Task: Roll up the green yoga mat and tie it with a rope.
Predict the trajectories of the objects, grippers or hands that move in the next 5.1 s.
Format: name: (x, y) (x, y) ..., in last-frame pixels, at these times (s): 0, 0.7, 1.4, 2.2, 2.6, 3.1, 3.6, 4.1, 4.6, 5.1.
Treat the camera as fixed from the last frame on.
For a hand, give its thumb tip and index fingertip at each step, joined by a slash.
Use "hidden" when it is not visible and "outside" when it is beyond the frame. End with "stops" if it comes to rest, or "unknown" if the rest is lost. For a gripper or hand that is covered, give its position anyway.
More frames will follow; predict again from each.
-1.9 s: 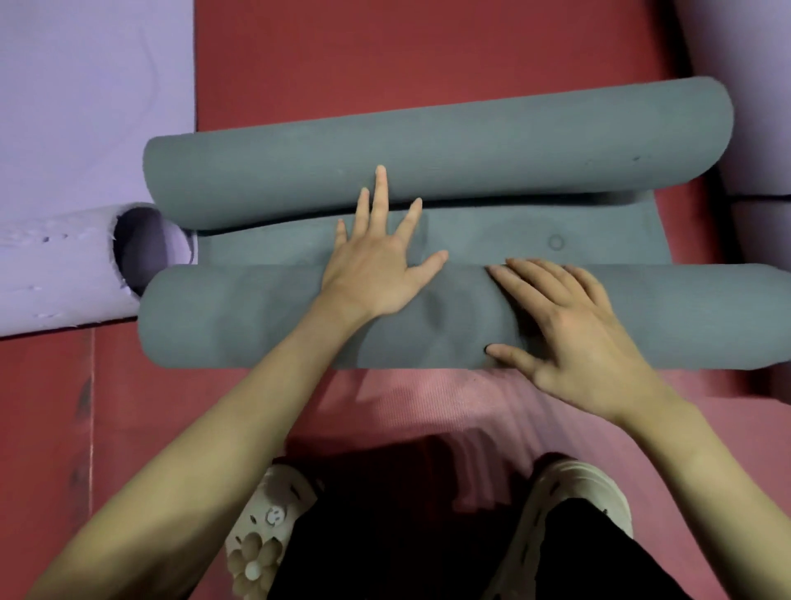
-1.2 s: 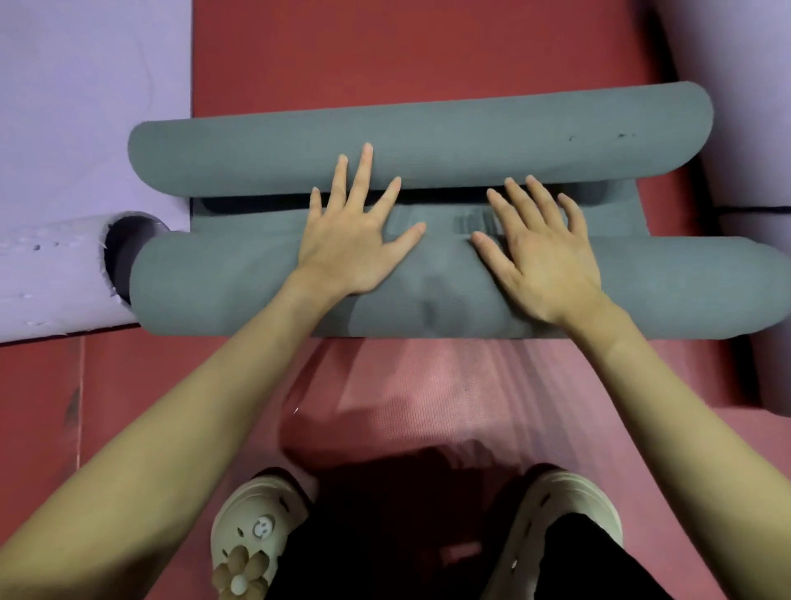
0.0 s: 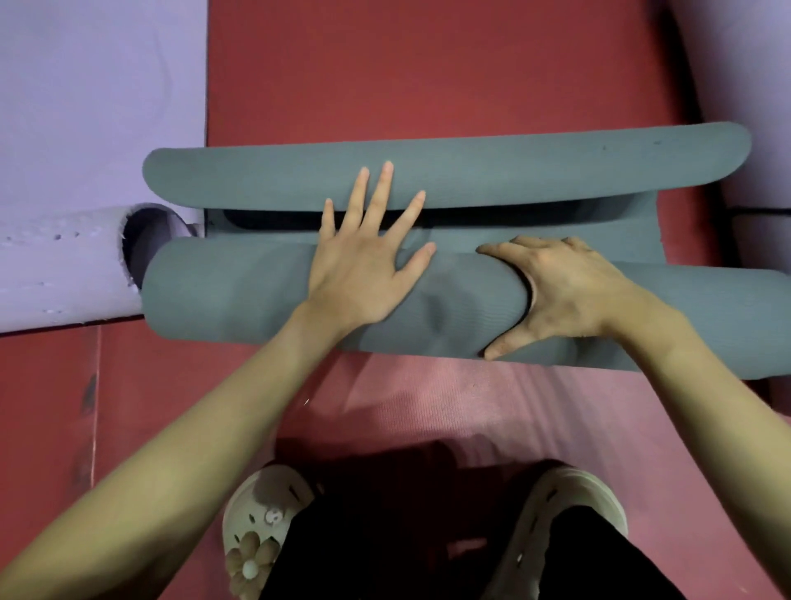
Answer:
green yoga mat: (460, 272) (466, 247) (466, 247) (468, 279) (464, 279) (463, 330) (472, 317) (501, 324) (500, 341) (504, 317)
left hand: (429, 244)/(418, 190) (432, 206)/(421, 145) (429, 200)/(423, 136) (403, 176)/(419, 144) (400, 190)/(412, 165) (401, 235)/(409, 224) (398, 237)/(413, 233) (478, 362)/(528, 260) (583, 391)/(585, 286) (665, 460)/(723, 325)
right hand: (483, 362)/(475, 253) (491, 229)/(526, 159) (480, 337)/(495, 222) (490, 338)/(518, 251) (490, 369)/(521, 251) (499, 415)/(510, 299) (506, 377)/(590, 232) (540, 367)/(577, 287) (658, 398)/(722, 346) outside

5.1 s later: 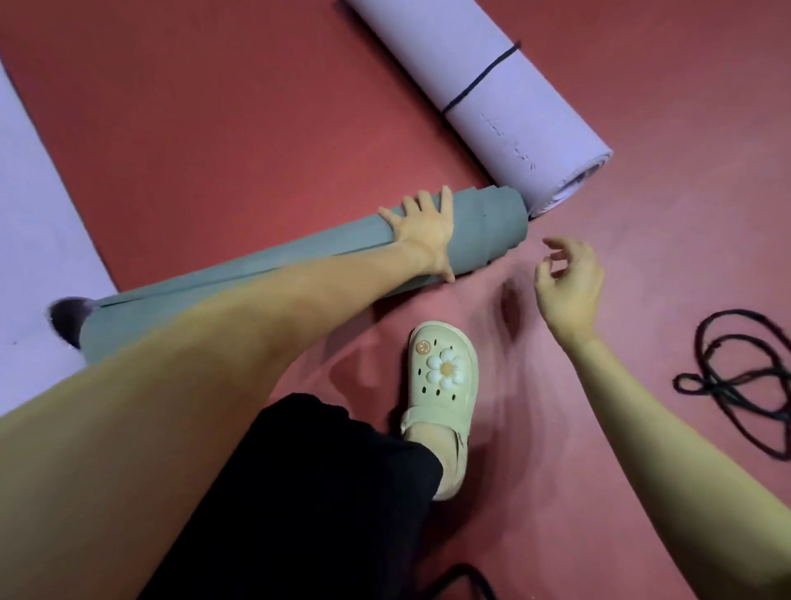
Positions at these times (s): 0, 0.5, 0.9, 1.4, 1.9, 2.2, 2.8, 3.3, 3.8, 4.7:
green yoga mat: (309, 257) (310, 287) (311, 284) (308, 280) (311, 255) (337, 293) outside hidden hidden outside
black rope loop: (739, 353) (739, 353) (749, 351) (624, 294) (617, 267) (608, 246) (202, 327) hidden hidden hidden
black rope loop: (748, 402) (748, 402) (787, 410) (729, 355) hidden hidden hidden hidden hidden hidden
left hand: (451, 286)/(438, 191) (456, 293)/(439, 200) (455, 292)/(439, 200) (456, 292)/(438, 194) (451, 284)/(429, 180) (440, 295)/(416, 185) (21, 296)/outside unknown
right hand: (549, 266)/(543, 245) (664, 375)/(720, 367) (681, 366)/(719, 371) (592, 332)/(596, 331) (638, 284)/(628, 291) (608, 263)/(596, 275) unknown

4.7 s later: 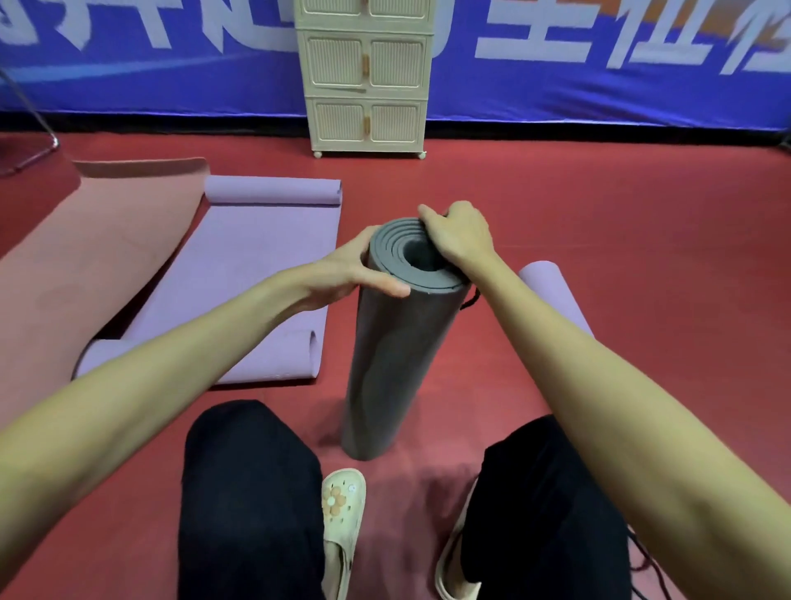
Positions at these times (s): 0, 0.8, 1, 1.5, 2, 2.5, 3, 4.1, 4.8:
green yoga mat: (395, 340) (413, 342) (419, 340) (420, 341) (422, 346) (422, 342) (422, 346) (421, 343) (422, 336)
black rope loop: (471, 299) (471, 284) (455, 211) (438, 204) (437, 231) (418, 264) (416, 271) (428, 310) (422, 341)
left hand: (414, 287)/(413, 244) (399, 259)/(404, 247) (416, 219)/(411, 236) (409, 215)/(420, 209) (391, 198)/(392, 221) (387, 233)/(406, 228) (378, 251)/(400, 232) (385, 258)/(382, 267) (373, 320)/(376, 327)
right hand: (423, 205)/(437, 236) (421, 234)/(426, 230) (438, 217)/(437, 215) (441, 215)/(429, 218) (422, 307)/(468, 259) (445, 289)/(466, 291) (456, 293)/(463, 297) (477, 293)/(478, 307) (466, 335)/(463, 342)

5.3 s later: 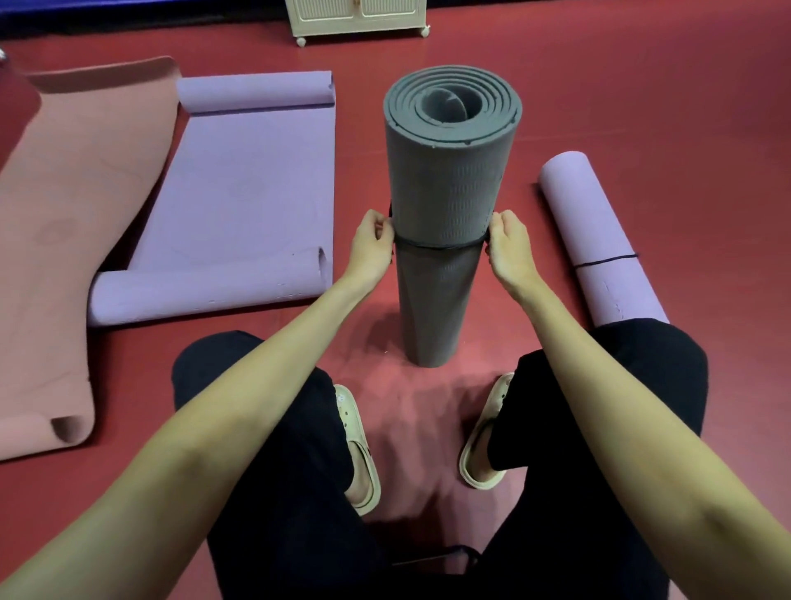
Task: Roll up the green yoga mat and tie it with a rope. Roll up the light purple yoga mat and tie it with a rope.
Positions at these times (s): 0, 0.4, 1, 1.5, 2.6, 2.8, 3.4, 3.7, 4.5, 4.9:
green yoga mat: (440, 238) (447, 234) (443, 238) (446, 244) (504, 178) (510, 207) (477, 272) (450, 283) (470, 287) (470, 287)
black rope loop: (439, 246) (443, 256) (440, 284) (440, 284) (476, 152) (491, 183) (485, 270) (462, 292) (472, 299) (472, 299)
left hand: (385, 223)/(386, 234) (387, 233)/(385, 243) (384, 242)/(385, 247) (455, 88)/(417, 143) (531, 180)/(504, 155) (536, 232)/(524, 207) (479, 268)/(477, 259) (433, 268)/(431, 264) (244, 286)/(243, 271) (252, 283)/(242, 260)
right hand: (495, 217)/(493, 236) (494, 241)/(502, 256) (504, 247)/(498, 270) (486, 98)/(492, 161) (563, 189)/(565, 160) (581, 239)/(582, 214) (559, 329)/(561, 329) (492, 331)/(486, 317) (325, 291)/(325, 270) (309, 258)/(320, 250)

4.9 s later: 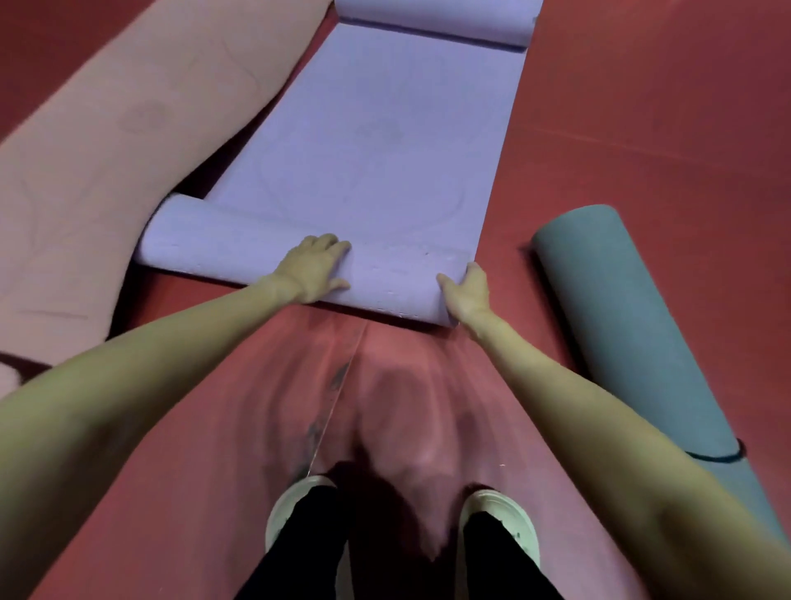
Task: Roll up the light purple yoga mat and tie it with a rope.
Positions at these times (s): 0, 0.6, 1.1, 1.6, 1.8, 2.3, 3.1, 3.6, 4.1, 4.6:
light purple yoga mat: (371, 161) (386, 205) (377, 245) (369, 286) (368, 300) (363, 356) (355, 383) (355, 386) (356, 391) (354, 398)
left hand: (345, 284)/(343, 242) (374, 324)/(361, 274) (310, 360)/(306, 351) (245, 421)/(259, 402) (247, 431)/(264, 409) (262, 464)/(275, 430) (267, 517)/(266, 501) (271, 491)/(275, 482) (281, 486)/(275, 463) (274, 470)/(274, 474)
right hand: (442, 277)/(459, 267) (516, 325)/(543, 291) (444, 425)/(459, 385) (459, 482)/(468, 447) (444, 489)/(454, 445) (384, 485)/(397, 450) (382, 518)/(379, 517) (377, 502)/(382, 499) (388, 505)/(385, 508) (374, 493)/(379, 480)

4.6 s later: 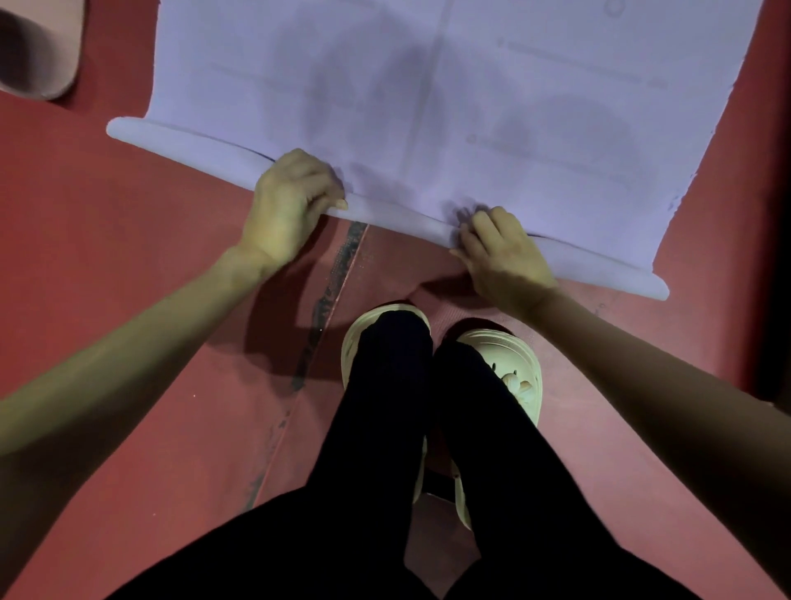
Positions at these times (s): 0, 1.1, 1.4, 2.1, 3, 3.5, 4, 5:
light purple yoga mat: (426, 124) (429, 115) (427, 113) (439, 90) (449, 45) (448, 41) (460, 29) outside
left hand: (335, 190)/(334, 195) (351, 169)/(352, 156) (357, 195)/(334, 171) (363, 147)/(359, 125) (371, 131)/(370, 93) (391, 77)/(369, 87) (390, 50)/(371, 72) (416, 62)/(388, 47)
right hand: (460, 232)/(465, 218) (465, 212)/(475, 193) (465, 204)/(471, 185) (457, 187)/(478, 175) (455, 173)/(483, 153) (462, 136)/(478, 125) (471, 104)/(492, 100) (467, 69)/(511, 65)

